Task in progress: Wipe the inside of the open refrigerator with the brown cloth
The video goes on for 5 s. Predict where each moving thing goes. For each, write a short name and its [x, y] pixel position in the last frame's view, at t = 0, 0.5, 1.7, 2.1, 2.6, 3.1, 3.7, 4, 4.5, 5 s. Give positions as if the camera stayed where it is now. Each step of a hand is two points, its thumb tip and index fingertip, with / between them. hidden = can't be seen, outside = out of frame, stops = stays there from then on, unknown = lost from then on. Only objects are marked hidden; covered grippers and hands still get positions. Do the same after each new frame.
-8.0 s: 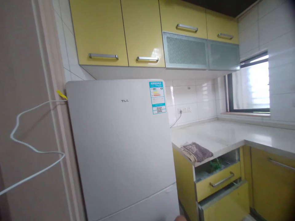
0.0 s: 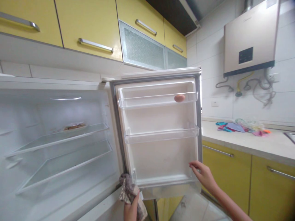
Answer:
brown patterned cloth: hidden hidden [153, 189] [156, 189] [194, 186] [176, 186] [146, 166] [154, 181] [185, 179] [166, 181]
right hand: [191, 166]/[190, 166] [192, 171]/[187, 171] [186, 169]/[185, 175] [195, 163]/[185, 162] [196, 162]/[186, 160] [190, 168]/[183, 167] [186, 175]/[183, 179] [187, 174]/[182, 175] [193, 171]/[188, 163] [195, 181]/[187, 170]

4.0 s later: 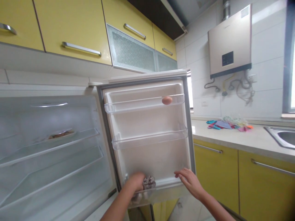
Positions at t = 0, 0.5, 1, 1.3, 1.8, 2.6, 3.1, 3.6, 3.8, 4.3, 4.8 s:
brown patterned cloth: [147, 185] [178, 180] [159, 184] [144, 186] [169, 177] [173, 168] [171, 160] [140, 159] [137, 160] [142, 180] [154, 189]
white refrigerator door: [148, 138] [147, 138] [148, 139] [149, 139] [149, 140] [151, 139] [151, 139] [152, 139] [154, 139] stops
left hand: [140, 190]/[144, 187] [174, 189]/[178, 182] [152, 192]/[157, 187] [139, 192]/[142, 186] [159, 176]/[163, 174] [175, 178]/[173, 177] [175, 166]/[176, 162] [138, 159]/[142, 151] [131, 163]/[135, 154] [137, 186]/[141, 179] [152, 195]/[152, 191]
right hand: [179, 175]/[174, 176] [185, 171]/[179, 163] [187, 181]/[179, 171] [186, 179]/[184, 177] [187, 181]/[186, 186] [188, 184]/[187, 188] [188, 184]/[187, 187] stops

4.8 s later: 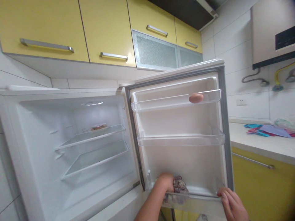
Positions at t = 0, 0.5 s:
brown patterned cloth: [178, 189] [210, 185]
left hand: [175, 194]/[175, 191] [205, 192]/[205, 185]

